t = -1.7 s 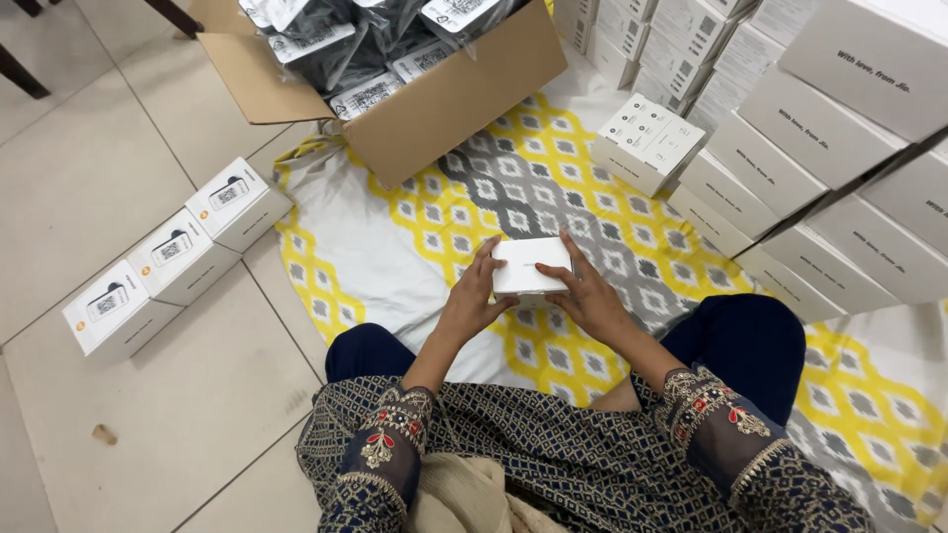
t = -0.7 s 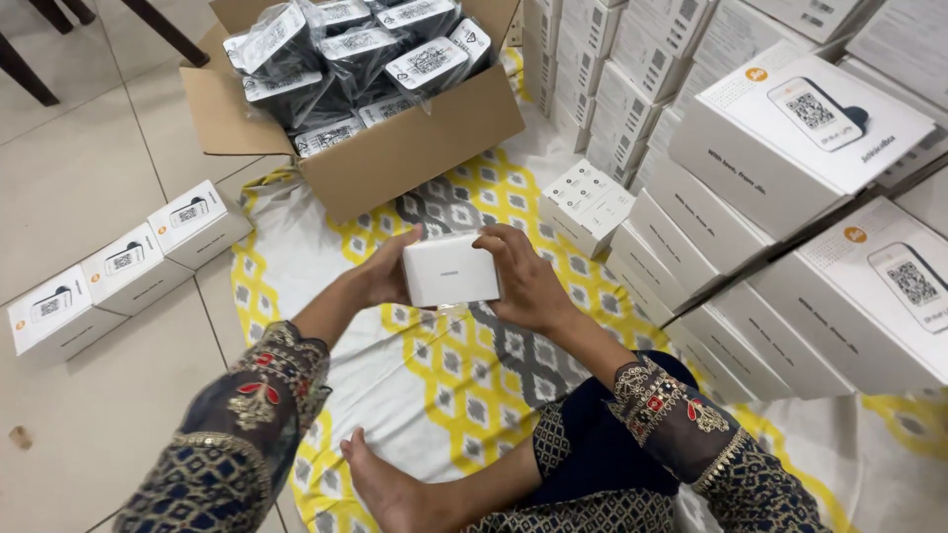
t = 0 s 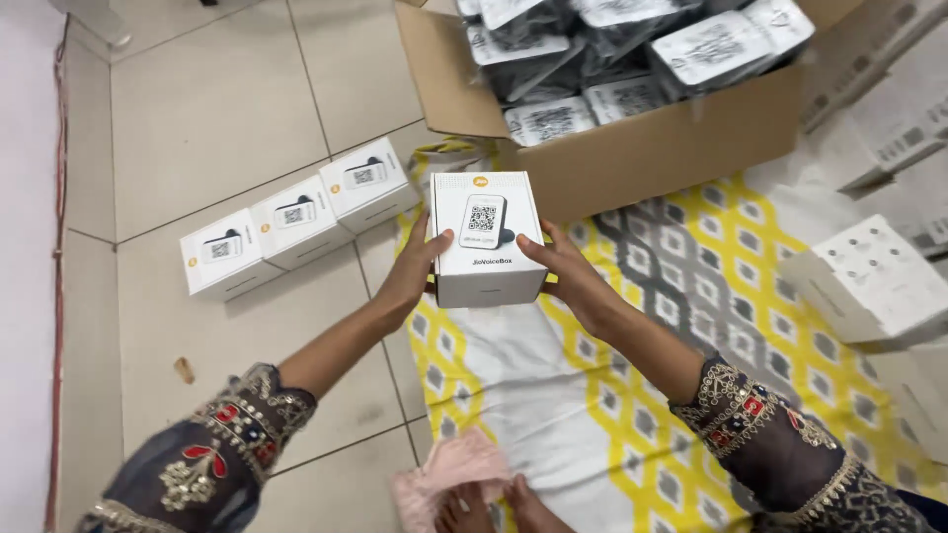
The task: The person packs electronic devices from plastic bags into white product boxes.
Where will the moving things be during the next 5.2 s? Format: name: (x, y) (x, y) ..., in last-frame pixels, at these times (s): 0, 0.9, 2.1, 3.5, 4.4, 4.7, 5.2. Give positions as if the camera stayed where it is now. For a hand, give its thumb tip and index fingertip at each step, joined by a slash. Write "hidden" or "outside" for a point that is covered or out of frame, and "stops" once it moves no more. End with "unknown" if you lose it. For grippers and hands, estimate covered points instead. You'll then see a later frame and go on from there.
white product box: (486, 237) (245, 309) (280, 254) stops
QR code device in plastic bag: hidden hidden hidden hidden outside outside (653, 213)
left hand: (450, 235)/(428, 213) (255, 340)/(278, 338) (230, 248)/(202, 231) (336, 226)/(318, 197) outside (535, 22)/outside (604, 251)/(635, 184)
right hand: (521, 238)/(533, 218) (279, 309)/(296, 280) (318, 253)/(267, 179) (350, 224)/(340, 178) (600, 13)/outside (601, 26)/outside (634, 264)/(650, 231)

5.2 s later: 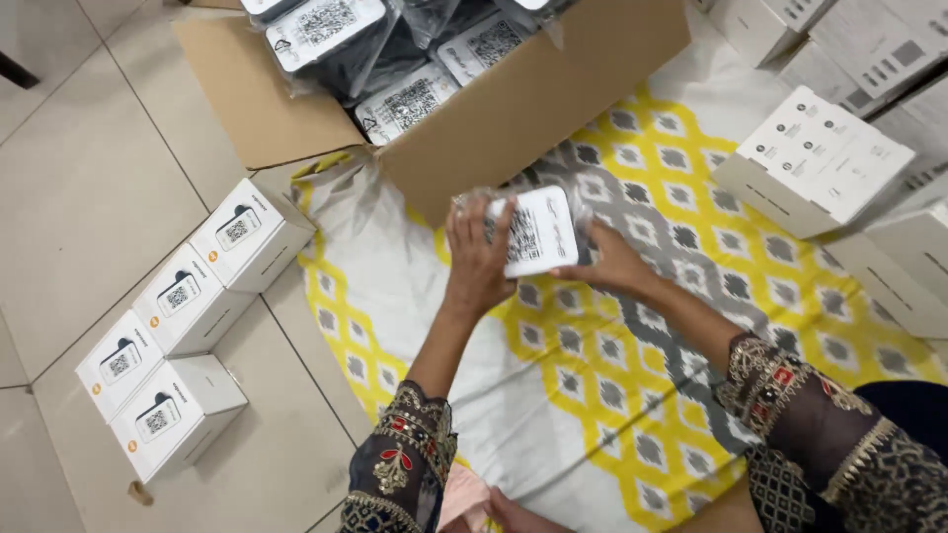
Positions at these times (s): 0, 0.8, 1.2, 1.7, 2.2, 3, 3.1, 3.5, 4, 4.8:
white product box: (807, 163) (807, 163) (837, 149) (761, 257) (572, 378) (569, 304) (569, 304) (569, 307) (587, 312) (564, 319)
QR code device in plastic bag: (533, 232) (641, 273) stops
left hand: (516, 270)/(510, 197) (703, 184)/(659, 136) (721, 167)/(696, 130) (704, 250)/(709, 192) (531, 279)/(514, 265) (510, 287)/(527, 283) (507, 286)/(529, 283) (498, 284)/(523, 277) (501, 284)/(511, 277) (538, 323)/(516, 249)
right hand: (552, 274)/(559, 226) (721, 217)/(823, 180) (711, 228)/(792, 205) (655, 283)/(720, 229) (581, 347)/(569, 358) (583, 331)/(584, 329) (582, 333)/(583, 335) (588, 332)/(591, 345) (591, 319)/(584, 331) (565, 316)/(555, 271)

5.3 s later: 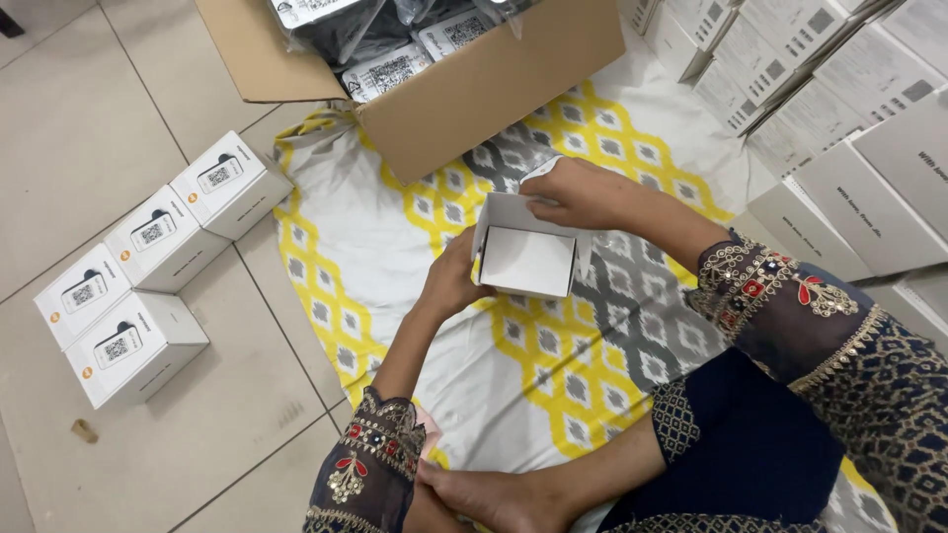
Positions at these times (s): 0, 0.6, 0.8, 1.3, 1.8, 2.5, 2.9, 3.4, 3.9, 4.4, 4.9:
white product box: (526, 255) (498, 235) (499, 234) (503, 248) (517, 255) (519, 262) stops
left hand: (499, 296)/(489, 225) (453, 200)/(451, 204) (445, 203)/(447, 211) (443, 188)/(442, 194) (404, 140)/(409, 153) (499, 249)/(502, 236) (497, 259)/(499, 247) (489, 245)/(489, 249) (513, 272)/(500, 256) (504, 262)/(512, 239) (522, 250)/(509, 221)
right hand: (533, 212)/(531, 205) (493, 197)/(474, 175) (489, 245)/(474, 222) (492, 321)/(492, 273) (543, 328)/(533, 321) (555, 300)/(540, 285) (544, 286)/(535, 285) (524, 268)/(519, 257) (520, 271)/(515, 246) (549, 325)/(526, 267) (547, 325)/(524, 269)

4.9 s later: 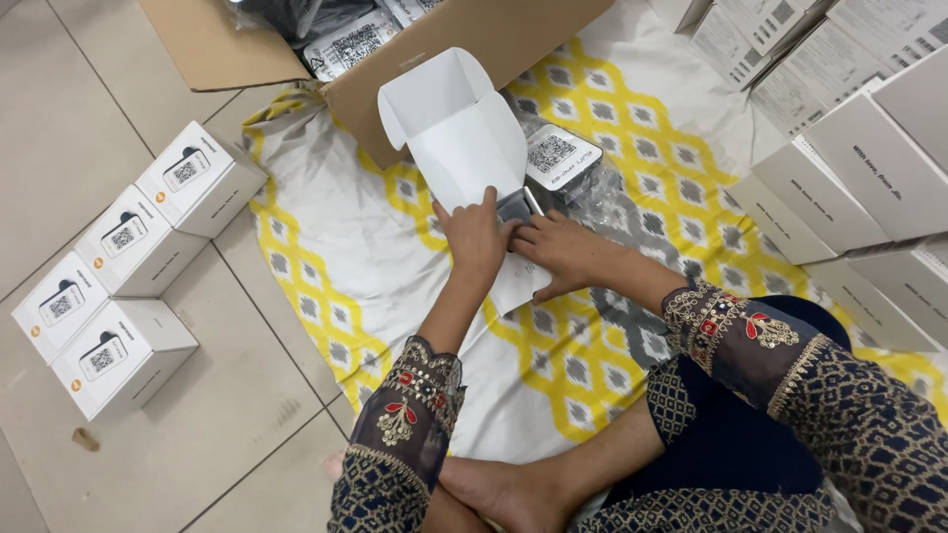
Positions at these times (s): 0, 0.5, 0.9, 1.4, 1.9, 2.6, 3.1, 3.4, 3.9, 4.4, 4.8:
QR code device in plastic bag: (560, 157) (560, 157) (560, 157) (560, 157) (560, 157) (596, 142) (515, 238) (512, 243) (528, 260) (525, 262) (515, 258)
left hand: (508, 227)/(493, 198) (490, 223)/(492, 202) (476, 218)/(485, 207) (515, 275)/(487, 213) (488, 260)/(488, 213) (509, 221)/(492, 194) (480, 233)/(466, 216) (469, 220)/(461, 224) (507, 210)/(505, 226) (476, 192)/(476, 200) (473, 174)/(472, 185)
right hand: (538, 305)/(511, 248) (536, 302)/(505, 239) (540, 299)/(512, 248) (536, 277)/(499, 210) (521, 227)/(514, 192) (563, 195)/(635, 133) (501, 270)/(540, 208) (520, 265)/(541, 207) (524, 179)/(513, 180) (518, 174)/(506, 183) (519, 167)/(510, 154)

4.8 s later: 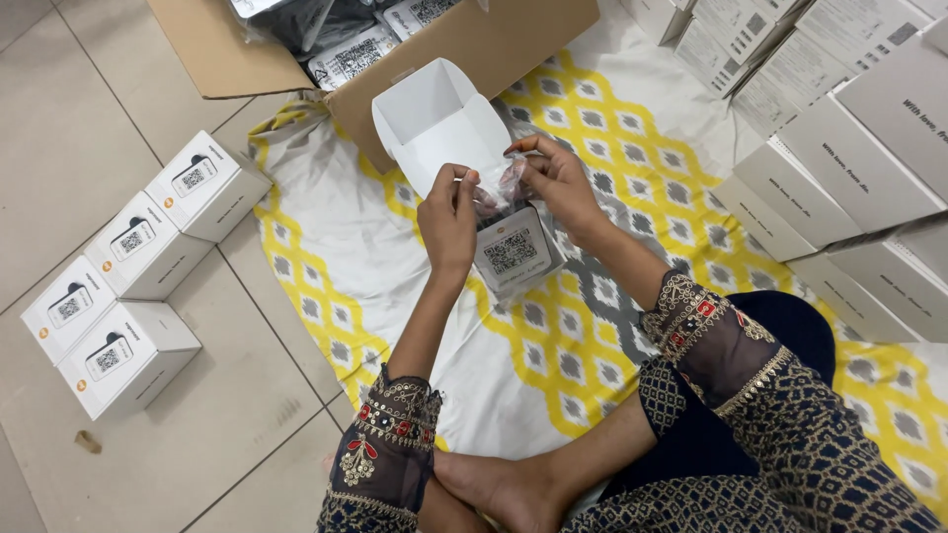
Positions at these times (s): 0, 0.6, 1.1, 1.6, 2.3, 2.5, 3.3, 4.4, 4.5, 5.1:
white product box: (501, 234) (501, 234) (499, 235) (498, 233) (492, 234) (493, 234) (497, 237) (499, 241) (501, 242) (509, 258)
QR code device in plastic bag: (512, 250) (513, 257) (511, 236) (510, 240) (501, 244) (500, 242) (502, 244) (515, 274) (515, 274) hidden
left hand: (473, 172)/(472, 183) (487, 207)/(485, 204) (473, 204)/(470, 200) (477, 212)/(462, 215) (459, 218)/(455, 210) (463, 231)/(454, 216) (454, 235)/(448, 223) (432, 214)/(444, 208) (437, 218)/(449, 211) (452, 231)/(447, 218)
right hand: (517, 167)/(509, 154) (526, 206)/(513, 205) (511, 207)/(507, 201) (501, 199)/(516, 191) (513, 305)/(501, 228) (507, 293)/(498, 226) (495, 276)/(492, 215) (518, 162)/(501, 180) (516, 167)/(502, 182) (509, 201)/(502, 191)

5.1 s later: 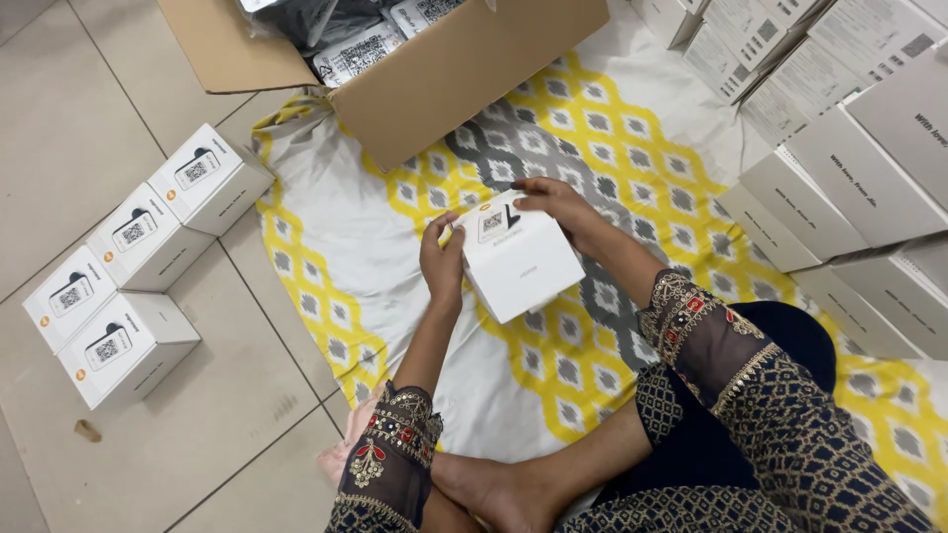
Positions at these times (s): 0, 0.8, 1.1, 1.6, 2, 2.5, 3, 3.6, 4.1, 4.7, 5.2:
white product box: (517, 256) (516, 269) (511, 252) (515, 230) (514, 226) (523, 236) (513, 242) (298, 273) (208, 331) (215, 318) (174, 335)
left hand: (460, 229)/(455, 216) (480, 280)/(474, 268) (452, 242)/(461, 244) (464, 208)/(461, 204) (468, 222)/(464, 209) (528, 284)/(487, 235) (453, 229)/(493, 244) (260, 270)/(269, 274) (240, 359)/(206, 349) (228, 364)/(215, 313) (263, 321)/(237, 271)
right hand: (518, 200)/(512, 190) (547, 244)/(549, 241) (549, 215)/(538, 212) (534, 163)/(524, 159) (531, 167)/(523, 161) (558, 248)/(532, 209) (539, 212)/(549, 202) (304, 244)/(330, 222) (262, 298)/(289, 260) (260, 343)/(272, 289) (263, 319)/(259, 277)

